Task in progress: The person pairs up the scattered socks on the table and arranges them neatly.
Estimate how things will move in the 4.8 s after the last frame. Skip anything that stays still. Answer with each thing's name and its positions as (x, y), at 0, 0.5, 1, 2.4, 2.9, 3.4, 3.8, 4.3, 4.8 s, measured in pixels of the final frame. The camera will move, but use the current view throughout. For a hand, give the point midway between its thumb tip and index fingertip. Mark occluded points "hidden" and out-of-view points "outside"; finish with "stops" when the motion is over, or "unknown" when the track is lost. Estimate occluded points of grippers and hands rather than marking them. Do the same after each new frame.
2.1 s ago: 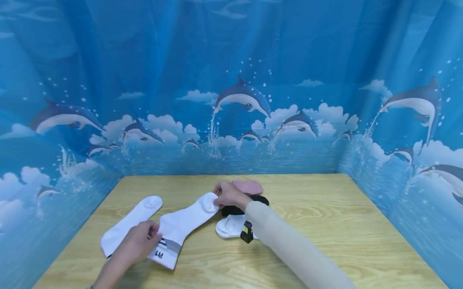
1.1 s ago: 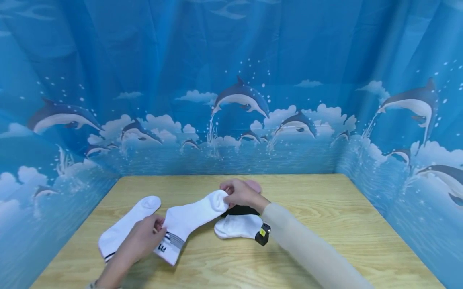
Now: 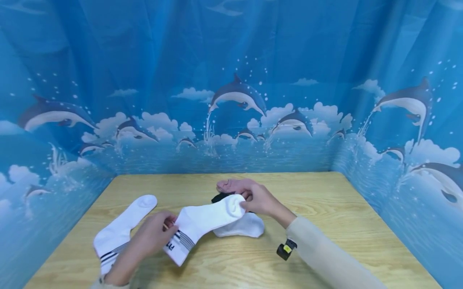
white crew sock with black stripes: (203, 220) (213, 224) (221, 232) (227, 253) stops
left hand: (177, 226) (185, 230) (194, 234) (198, 255) (197, 257) (197, 261) stops
right hand: (237, 201) (248, 209) (260, 222) (267, 246) stops

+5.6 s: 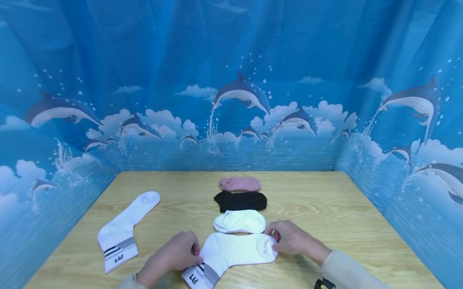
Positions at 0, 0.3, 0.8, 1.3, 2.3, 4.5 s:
left hand: (198, 260) (198, 260) (192, 257) (180, 251) (144, 250) unknown
right hand: (271, 244) (270, 244) (267, 233) (249, 218) (202, 205) (169, 197)

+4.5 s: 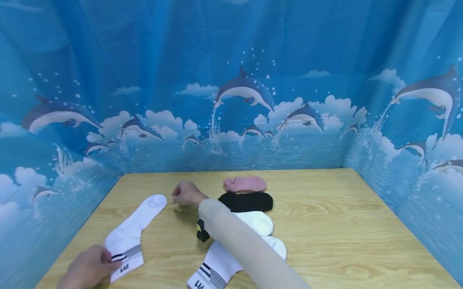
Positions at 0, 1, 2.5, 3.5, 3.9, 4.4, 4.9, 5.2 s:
white crew sock with black stripes: hidden (141, 235) (165, 225) (199, 223) (209, 223) (219, 227) (223, 232) (225, 234)
right hand: (172, 200) (174, 203) (201, 198) (239, 197) (251, 199) (260, 207) (264, 214) (267, 216)

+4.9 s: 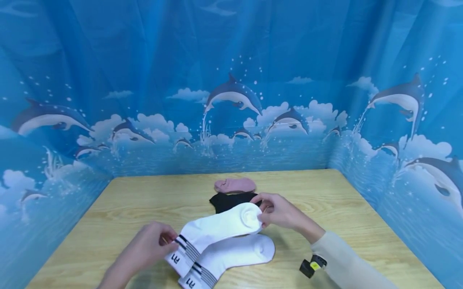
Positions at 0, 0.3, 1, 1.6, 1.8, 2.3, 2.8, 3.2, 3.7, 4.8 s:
white crew sock with black stripes: (213, 229) (216, 231) (219, 235) (218, 237) (218, 238) (221, 244) (225, 247) (226, 248) stops
left hand: (177, 245) (179, 247) (182, 251) (182, 253) (182, 254) (186, 257) (189, 262) (191, 264) (192, 269) (193, 272)
right hand: (253, 211) (256, 213) (259, 220) (259, 222) (259, 223) (263, 228) (267, 232) (268, 234) (267, 238) (267, 239)

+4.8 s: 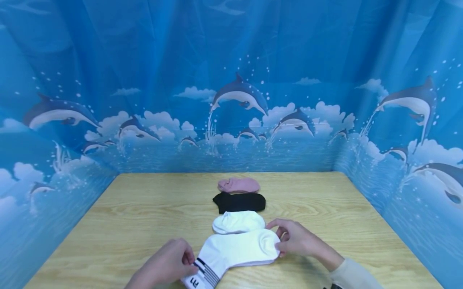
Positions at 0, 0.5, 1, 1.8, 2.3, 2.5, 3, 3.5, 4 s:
left hand: (195, 270) (196, 271) (195, 271) (195, 270) (203, 257) (209, 260) stops

